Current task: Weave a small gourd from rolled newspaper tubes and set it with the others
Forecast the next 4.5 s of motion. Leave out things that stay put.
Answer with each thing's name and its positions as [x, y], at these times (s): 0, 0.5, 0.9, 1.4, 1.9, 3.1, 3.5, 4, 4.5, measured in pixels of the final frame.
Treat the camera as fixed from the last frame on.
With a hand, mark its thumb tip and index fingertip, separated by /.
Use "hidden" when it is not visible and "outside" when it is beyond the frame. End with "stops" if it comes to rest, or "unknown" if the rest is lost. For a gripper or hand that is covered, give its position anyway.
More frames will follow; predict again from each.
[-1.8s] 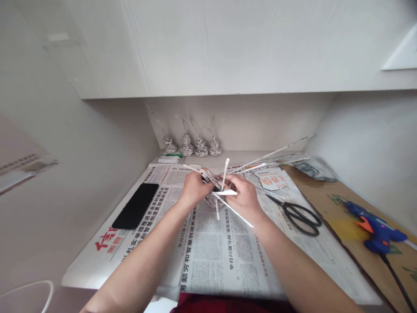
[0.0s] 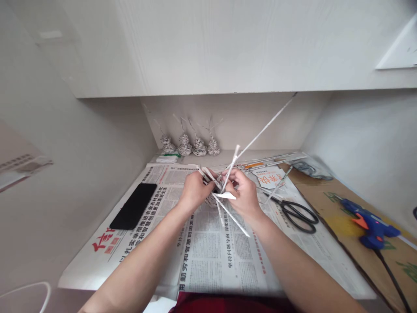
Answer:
left hand: [213, 182]/[218, 178] [212, 182]/[218, 179] [215, 183]/[220, 181] [213, 183]/[219, 181] [216, 183]/[220, 182] [219, 188]/[218, 183] [210, 180]/[208, 178] [211, 181]/[209, 180] [210, 180]/[212, 180]
right hand: [226, 180]/[222, 177] [232, 170]/[238, 168] [245, 163]/[238, 163] [247, 162]/[241, 163] [223, 177]/[224, 179] [220, 178]/[219, 177] [218, 189]/[218, 181] [219, 182]/[221, 186] [219, 180]/[220, 181]

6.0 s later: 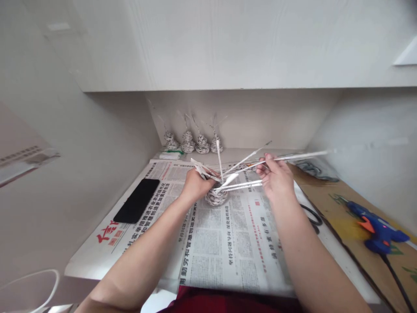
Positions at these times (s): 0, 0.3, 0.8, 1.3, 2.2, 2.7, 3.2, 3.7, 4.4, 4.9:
right hand: [265, 153]/[267, 156] [234, 174]/[236, 177] [227, 182]/[224, 180] [225, 183]/[224, 180] [229, 178]/[230, 179] [225, 178]/[229, 179] [225, 178]/[227, 178] stops

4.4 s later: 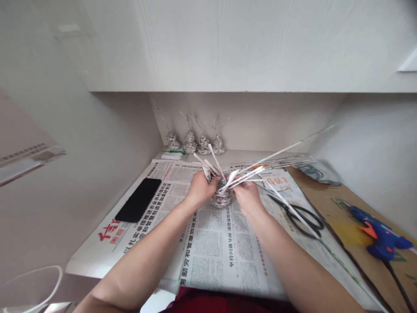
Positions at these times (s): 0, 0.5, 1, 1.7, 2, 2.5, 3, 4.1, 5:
right hand: [227, 179]/[227, 181] [229, 180]/[226, 179] [228, 182]/[224, 179] [249, 161]/[246, 164] [238, 172]/[238, 176] [225, 183]/[223, 182] [225, 179]/[228, 180] [225, 178]/[225, 180] [226, 186]/[226, 181]

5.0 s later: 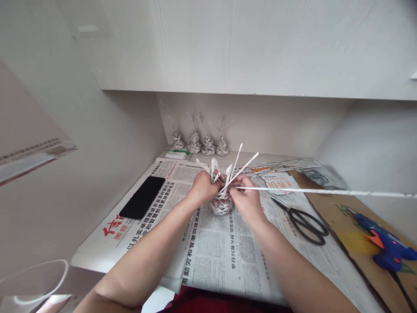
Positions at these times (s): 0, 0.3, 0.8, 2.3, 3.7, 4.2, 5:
partly woven newspaper gourd with protruding tubes: [222, 201] [220, 201] [221, 200] [221, 202] [229, 179] [226, 188] [216, 197]
left hand: [222, 184]/[225, 183] [220, 182]/[223, 180] [221, 183]/[224, 179] [220, 187]/[224, 185] [230, 186]/[237, 178] [219, 185]/[223, 186] [225, 182]/[225, 182]
right hand: [230, 188]/[230, 182] [228, 188]/[225, 184] [228, 183]/[225, 183] [227, 185]/[226, 181] [235, 186]/[232, 168] [224, 193]/[219, 181] [220, 198]/[217, 187]

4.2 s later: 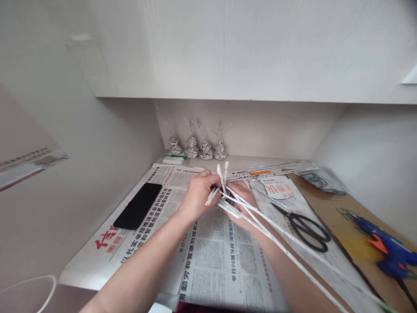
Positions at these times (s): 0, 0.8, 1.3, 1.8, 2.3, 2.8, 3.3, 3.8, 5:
partly woven newspaper gourd with protruding tubes: [223, 195] [214, 204] [214, 209] [219, 204] [223, 205] [222, 203] stops
right hand: [221, 200]/[216, 188] [218, 206]/[214, 193] [218, 207]/[213, 195] [219, 205]/[214, 192] [230, 196]/[222, 190] [227, 188]/[227, 190] [227, 186]/[228, 190] [225, 188]/[225, 187] [224, 189]/[231, 194]

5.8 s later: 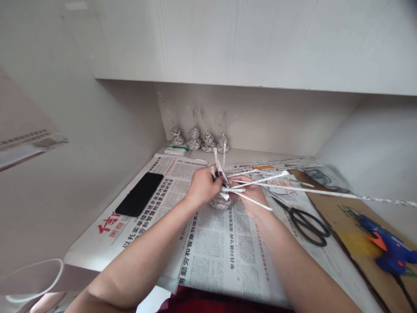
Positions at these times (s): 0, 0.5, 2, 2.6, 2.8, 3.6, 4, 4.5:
partly woven newspaper gourd with protruding tubes: [222, 194] [222, 194] [226, 193] [224, 194] [226, 197] [230, 200] [230, 198] [227, 196]
right hand: [228, 180]/[229, 181] [233, 177]/[232, 186] [233, 179]/[233, 182] [229, 187]/[231, 182] [232, 184]/[232, 181] [236, 186]/[236, 187] [236, 186]/[234, 186] [232, 184]/[232, 187]

